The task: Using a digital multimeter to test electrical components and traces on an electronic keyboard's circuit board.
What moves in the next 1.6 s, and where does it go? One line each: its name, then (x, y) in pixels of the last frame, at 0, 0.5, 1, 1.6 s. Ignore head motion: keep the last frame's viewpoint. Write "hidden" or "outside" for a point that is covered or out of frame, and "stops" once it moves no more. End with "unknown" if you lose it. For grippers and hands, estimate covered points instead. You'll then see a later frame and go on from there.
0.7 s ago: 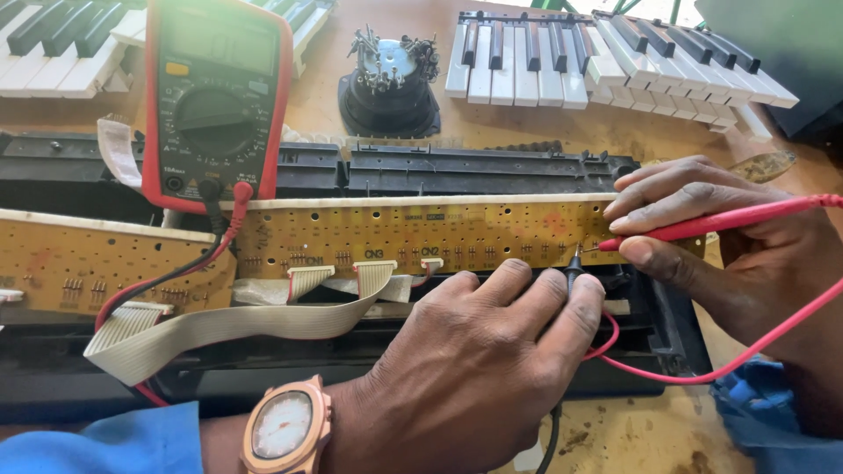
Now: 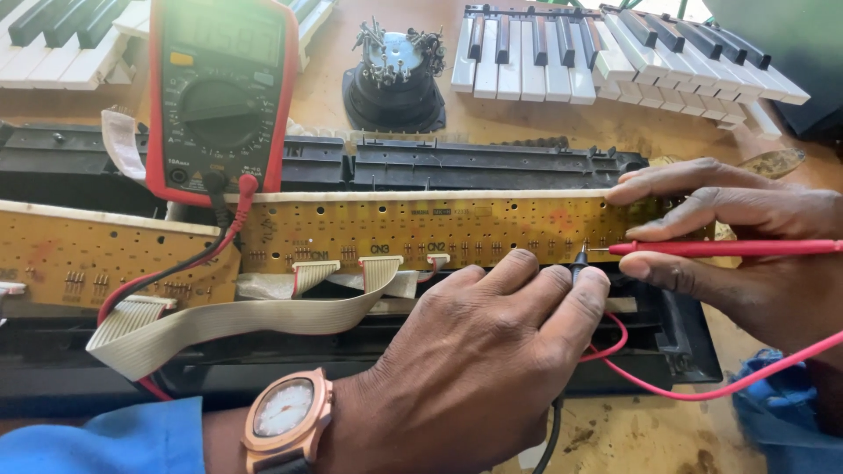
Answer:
red multimeter probe: (718, 248) (715, 266) (723, 263) (723, 267)

